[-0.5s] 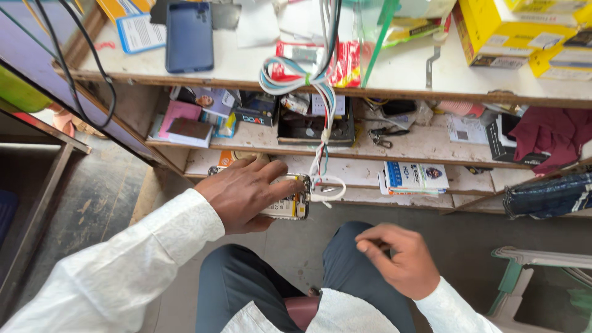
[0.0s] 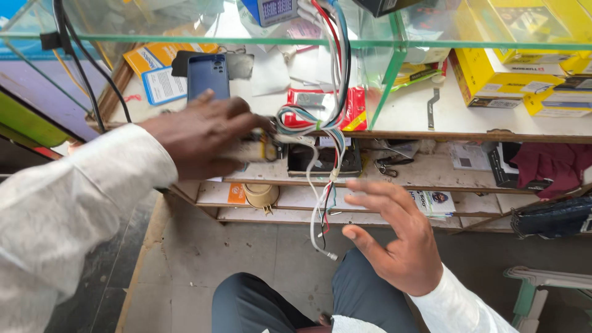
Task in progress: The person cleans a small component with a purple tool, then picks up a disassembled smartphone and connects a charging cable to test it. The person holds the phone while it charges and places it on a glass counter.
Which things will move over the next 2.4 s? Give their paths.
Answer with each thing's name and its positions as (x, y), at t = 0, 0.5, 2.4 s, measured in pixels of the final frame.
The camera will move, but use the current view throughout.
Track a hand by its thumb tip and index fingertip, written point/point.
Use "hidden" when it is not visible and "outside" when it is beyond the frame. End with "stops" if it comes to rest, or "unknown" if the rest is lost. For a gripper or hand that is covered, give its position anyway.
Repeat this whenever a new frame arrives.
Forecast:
disassembled smartphone: (231, 146) (198, 99) (217, 89)
white charging cable: (312, 165) (266, 146) (286, 146)
left hand: (238, 170)/(274, 125) (183, 113)/(229, 97) unknown
right hand: (344, 230)/(350, 199) (344, 243)/(344, 228) (382, 263)/(378, 255)

